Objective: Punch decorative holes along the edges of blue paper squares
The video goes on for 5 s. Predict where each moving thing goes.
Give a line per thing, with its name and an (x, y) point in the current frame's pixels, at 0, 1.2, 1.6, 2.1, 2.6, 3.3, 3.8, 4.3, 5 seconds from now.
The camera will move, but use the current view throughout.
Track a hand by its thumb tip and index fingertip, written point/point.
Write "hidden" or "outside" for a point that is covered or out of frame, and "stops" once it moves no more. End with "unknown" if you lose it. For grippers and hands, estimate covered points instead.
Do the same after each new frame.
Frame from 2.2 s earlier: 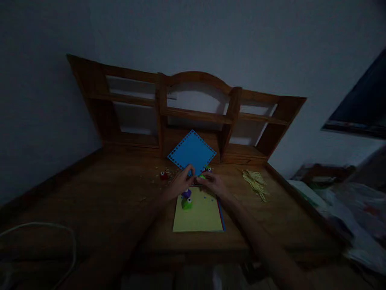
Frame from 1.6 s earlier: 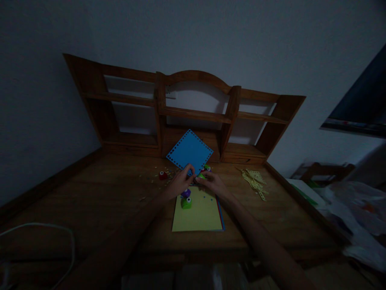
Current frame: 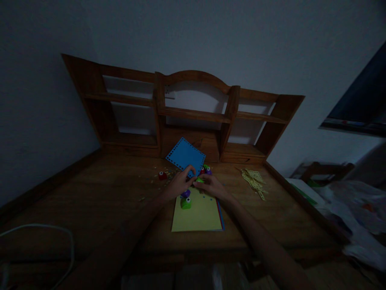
blue paper square with punched edges: (186, 156) (187, 166) (188, 169) (194, 167) (191, 164) (191, 166) (192, 167) stops
green monster-eye craft punch: (200, 180) (201, 179) (202, 176) (204, 173) (202, 176) (203, 179) stops
right hand: (195, 185)/(195, 184) (200, 178)/(199, 178) (199, 179)/(201, 179) (205, 174)/(204, 173) (202, 177)/(203, 176) stops

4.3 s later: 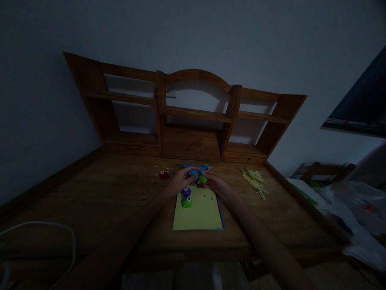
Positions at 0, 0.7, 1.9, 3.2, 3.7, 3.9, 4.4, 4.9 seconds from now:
blue paper square with punched edges: (194, 168) (193, 168) (192, 168) (192, 165) (189, 164) (185, 164) (185, 163) (181, 157)
green monster-eye craft punch: (203, 179) (203, 179) (203, 180) (202, 176) (205, 172) (209, 170) (205, 173) (204, 173)
left hand: (198, 175)/(201, 171) (198, 176)/(201, 172) (199, 177)/(202, 172) (196, 169)/(195, 161) (194, 168)/(192, 161) (192, 166)/(190, 160) (194, 169)/(192, 160) (193, 170)/(192, 159)
right hand: (203, 173)/(202, 176) (203, 174)/(202, 177) (202, 175)/(200, 179) (200, 182)/(199, 176) (202, 177)/(205, 171) (205, 175)/(207, 168) (202, 178)/(204, 170) (204, 178)/(203, 165)

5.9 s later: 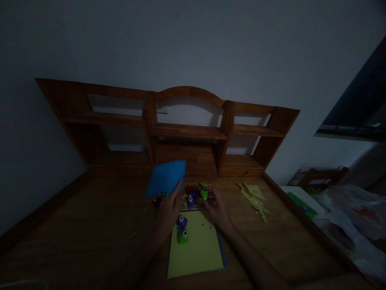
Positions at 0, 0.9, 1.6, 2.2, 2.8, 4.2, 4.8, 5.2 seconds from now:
blue paper square with punched edges: (166, 178) (173, 170) (173, 170) (173, 171) (170, 171) (175, 171) (182, 172) (183, 173)
green monster-eye craft punch: (204, 194) hidden (216, 192) hidden hidden hidden hidden hidden
left hand: (179, 194)/(181, 182) (180, 194)/(182, 183) (182, 192)/(182, 183) (181, 192)/(181, 183) (178, 191)/(178, 182) (181, 191)/(178, 179) (181, 189)/(178, 176) (180, 187)/(158, 176)

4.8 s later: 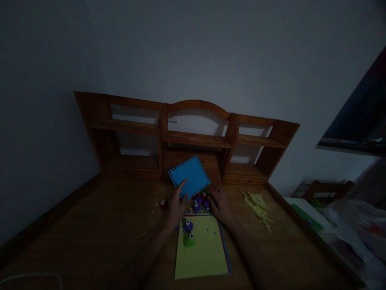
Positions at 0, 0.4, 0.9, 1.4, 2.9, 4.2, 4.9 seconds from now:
left hand: (189, 193)/(186, 180) (188, 192)/(167, 180) (182, 190)/(182, 185) (186, 193)/(187, 190) (193, 196)/(191, 199) stops
right hand: (211, 199)/(207, 190) (208, 200)/(205, 195) (204, 199)/(203, 193) (203, 200)/(203, 195) (203, 202)/(206, 188) (200, 208)/(200, 201) (202, 205)/(201, 199)

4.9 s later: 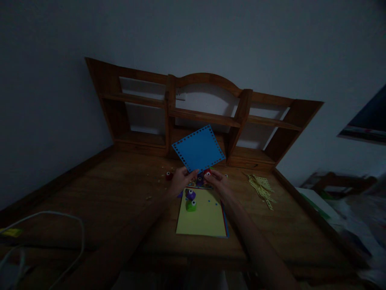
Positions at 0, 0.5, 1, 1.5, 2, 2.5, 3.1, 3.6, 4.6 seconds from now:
blue paper square with punched edges: (199, 149) (204, 155) (207, 160) (209, 162) (203, 156) (195, 152) (196, 150) (180, 144) hidden
red monster-eye craft punch: (207, 174) (206, 176) (205, 177) (206, 178) (205, 178) (203, 182) (201, 178) (203, 175) (206, 174)
left hand: (198, 171)/(196, 174) (200, 174)/(199, 177) (200, 176)/(199, 179) (202, 179)/(199, 181) (198, 171)/(198, 174) (193, 166)/(193, 170) (194, 167)/(194, 164) (188, 164)/(189, 167) unknown
right hand: (205, 176)/(205, 172) (204, 178)/(204, 177) (204, 177)/(207, 185) (205, 176)/(206, 178) (206, 173)/(205, 180) (204, 175)/(202, 183) (199, 183)/(201, 176) (202, 183)/(202, 171) (207, 174)/(206, 172)

